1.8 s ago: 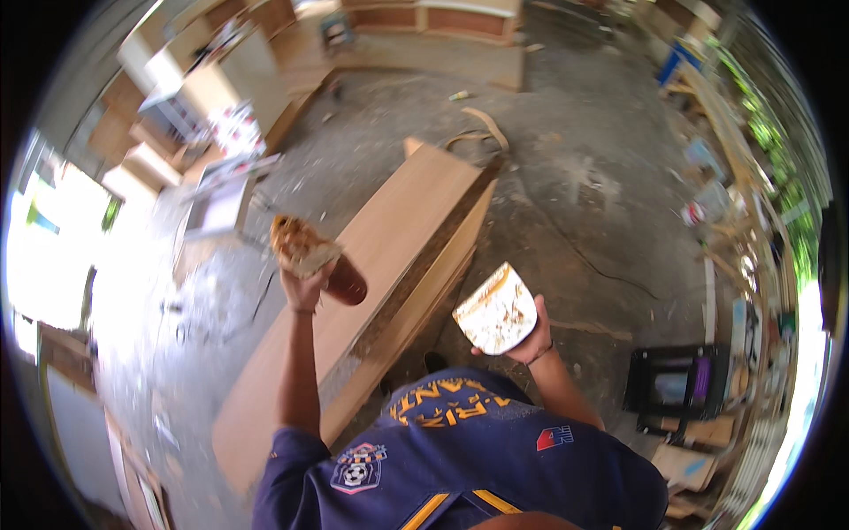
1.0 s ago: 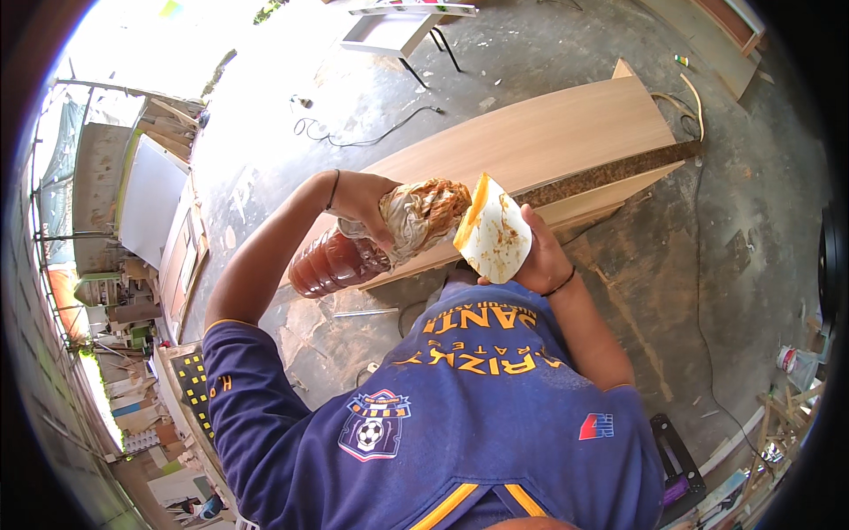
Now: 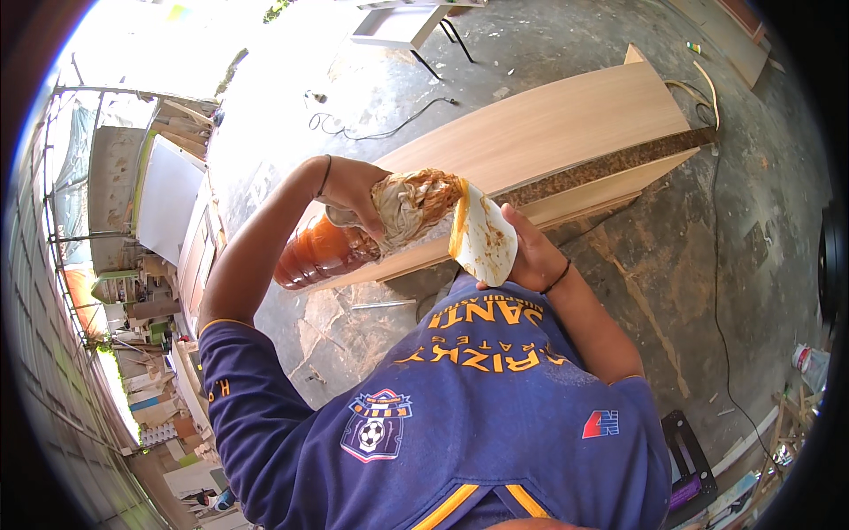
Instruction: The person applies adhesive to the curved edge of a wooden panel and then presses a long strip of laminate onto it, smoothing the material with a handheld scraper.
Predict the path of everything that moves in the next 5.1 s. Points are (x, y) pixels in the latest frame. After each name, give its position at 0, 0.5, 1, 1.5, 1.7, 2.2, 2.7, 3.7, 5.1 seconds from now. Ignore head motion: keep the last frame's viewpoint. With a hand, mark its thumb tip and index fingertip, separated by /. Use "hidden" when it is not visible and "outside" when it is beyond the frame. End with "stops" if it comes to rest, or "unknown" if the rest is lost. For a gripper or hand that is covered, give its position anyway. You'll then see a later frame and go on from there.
wrapped glue bottle: (371, 228) (372, 229) (376, 223) (349, 214) (334, 201) (323, 216) stops
white plastic scraper: (484, 235) (486, 217) (489, 199) (424, 241) (468, 258) (455, 242) (479, 245) (477, 232) (505, 231)
long laminate strip: (533, 189) (533, 189) (533, 189) (533, 189) (533, 189) (533, 189) (438, 236) (441, 239) (457, 231)
left hand: (374, 239)/(398, 214) (378, 246)/(406, 215) (384, 239)/(409, 198) (369, 233)/(383, 187) (358, 220)/(356, 178) (349, 236)/(341, 211) (410, 279)/(411, 251) (420, 285)/(428, 248) (419, 283)/(427, 248)
right hand: (507, 204)/(467, 220) (523, 186)/(471, 193) (534, 208)/(485, 179) (493, 280)/(423, 199) (520, 312)/(475, 222) (444, 262)/(462, 233) (460, 270)/(474, 243) (458, 257)/(473, 231) (487, 258)/(503, 233)

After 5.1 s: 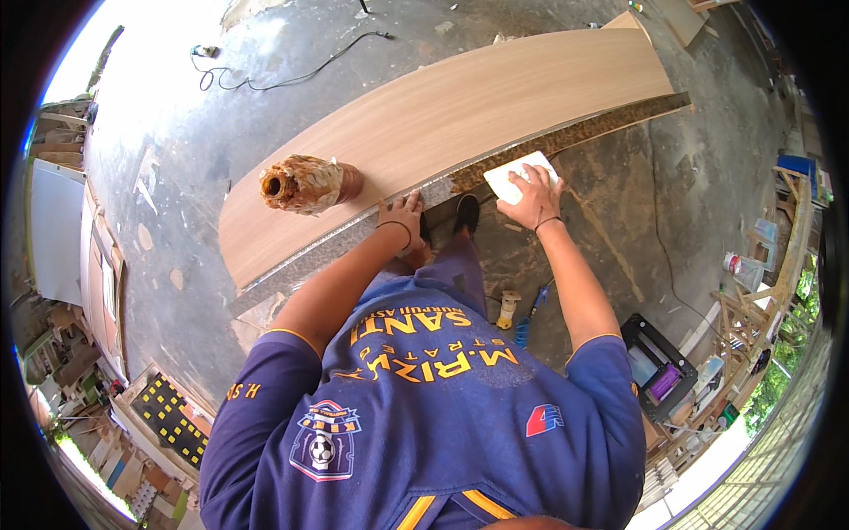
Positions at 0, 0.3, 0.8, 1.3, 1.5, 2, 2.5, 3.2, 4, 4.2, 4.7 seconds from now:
white plastic scraper: (517, 175) (518, 177) (505, 168) (505, 167) (503, 165) (507, 168) (496, 206) (449, 200) (448, 190) (461, 204) (496, 271)
long laminate strip: (464, 178) (464, 178) (462, 179) (461, 181) (460, 181) (459, 181) (458, 181) (440, 179) (439, 173) (441, 188) (436, 191)
right hand: (502, 205)/(511, 177) (502, 207)/(512, 180) (488, 199)/(498, 169) (489, 197)/(500, 168) (489, 196)/(498, 167) (491, 196)/(500, 166) (477, 236)/(487, 207) (430, 232)/(438, 201) (429, 222)/(439, 192) (440, 237)/(451, 211) (550, 273)/(499, 242)

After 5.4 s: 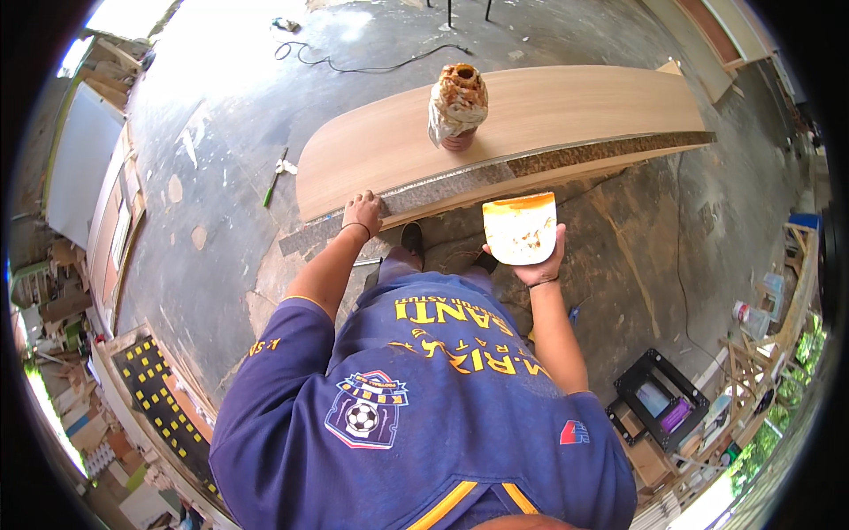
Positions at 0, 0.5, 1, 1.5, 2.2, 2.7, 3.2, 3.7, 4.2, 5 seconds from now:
white plastic scraper: (520, 229) (493, 192) (493, 187) (496, 185) (498, 182) (508, 207) (459, 198) (461, 197) (462, 200) (472, 246)
left hand: (379, 222)/(377, 199) (382, 226)/(385, 204) (379, 228)/(382, 209) (378, 229)/(381, 210) (381, 230)/(381, 209) (380, 228)/(384, 209) (383, 232)/(386, 208) (383, 232)/(386, 207) (384, 232)/(388, 207) (327, 243)/(325, 219)
right hand: (569, 225)/(524, 203) (474, 213)/(492, 187) (469, 210)/(486, 185) (473, 210)/(489, 186) (474, 204)/(489, 182) (485, 224)/(500, 206) (434, 222)/(450, 197) (434, 221)/(452, 198) (437, 221)/(455, 199) (466, 257)/(479, 245)

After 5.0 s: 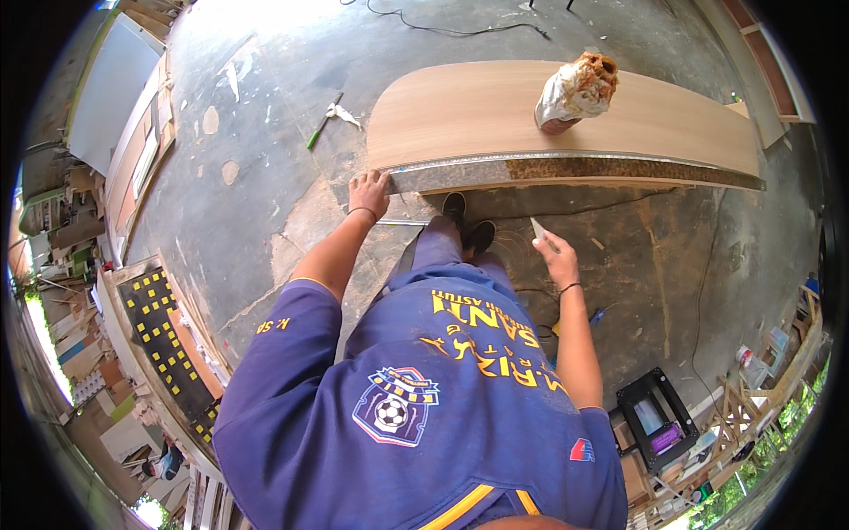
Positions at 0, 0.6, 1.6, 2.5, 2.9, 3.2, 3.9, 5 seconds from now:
white plastic scraper: (540, 232) (534, 250) (495, 186) (496, 182) (501, 221) (474, 219) (456, 194) (454, 185)
long laminate strip: (581, 167) (581, 186) (574, 172) (574, 168) (573, 169) (558, 171) stops
left hand: (385, 199)/(386, 174) (395, 229)/(396, 203) (387, 207)/(397, 184) (387, 204)/(399, 185) (388, 205)/(400, 185) (385, 204)/(393, 182) stops
right hand: (534, 242)/(544, 232) (545, 242)/(534, 232) (465, 205)/(486, 183) (468, 204)/(488, 184) (470, 234)/(491, 222) (445, 232)/(468, 217) (426, 216)/(448, 195) (424, 205)/(445, 186)

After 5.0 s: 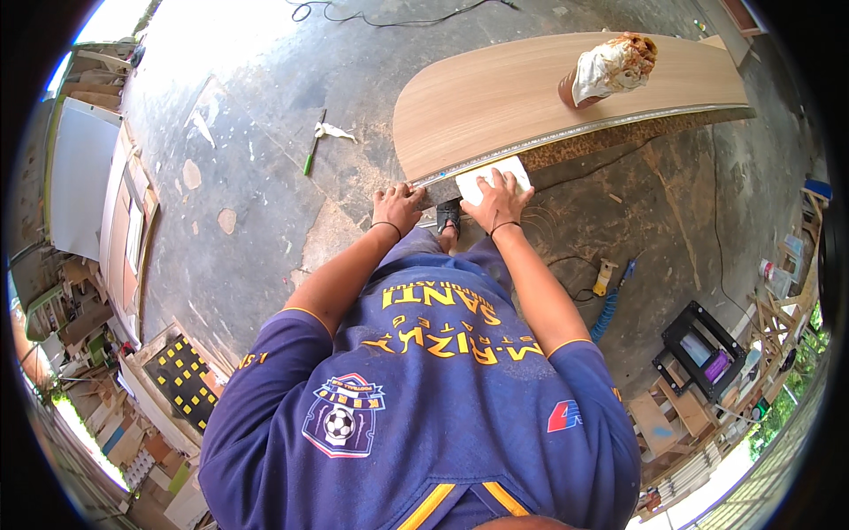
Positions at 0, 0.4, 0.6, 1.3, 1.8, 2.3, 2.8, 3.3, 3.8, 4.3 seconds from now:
white plastic scraper: (491, 178) (490, 174) (494, 181) (555, 260) (603, 312) (588, 311) (565, 311) (526, 323) stops
long laminate strip: (590, 140) (590, 141) (583, 143) (574, 135) (588, 132) (594, 133) (585, 140) (571, 138) (583, 134) (579, 136)
left hand: (419, 215)/(421, 190) (417, 215)/(421, 190) (416, 214)/(419, 190) (428, 187)/(423, 161) (446, 174)/(437, 152) (414, 186)/(404, 172) (432, 187)/(423, 179) (427, 194)/(422, 176) stops
right hand: (466, 204)/(480, 181) (466, 202)/(480, 178) (468, 209)/(482, 185) (556, 273)/(556, 265) (637, 323)/(616, 290) unknown

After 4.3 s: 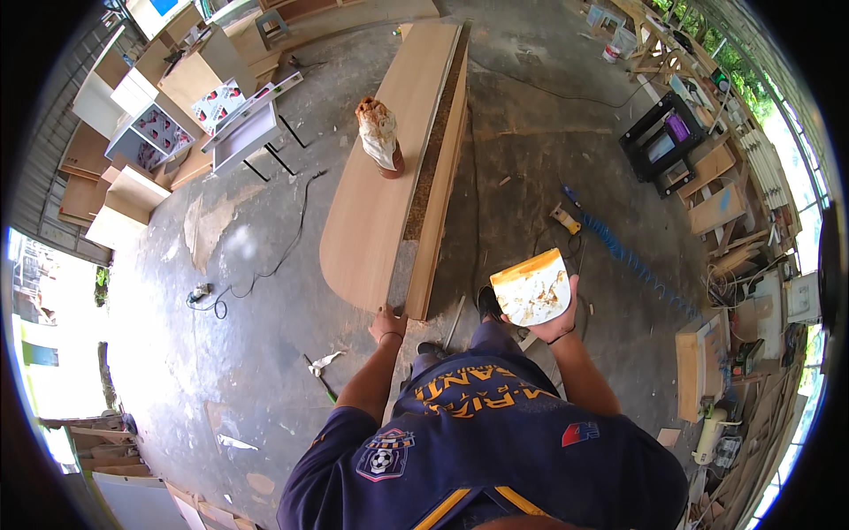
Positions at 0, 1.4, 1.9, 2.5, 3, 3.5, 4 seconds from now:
white plastic scraper: (532, 288) (542, 290) (503, 240) (503, 227) stops
right hand: (579, 275)/(528, 264) (585, 272)/(533, 265) (541, 207)/(489, 217) (535, 192)/(487, 207) stops

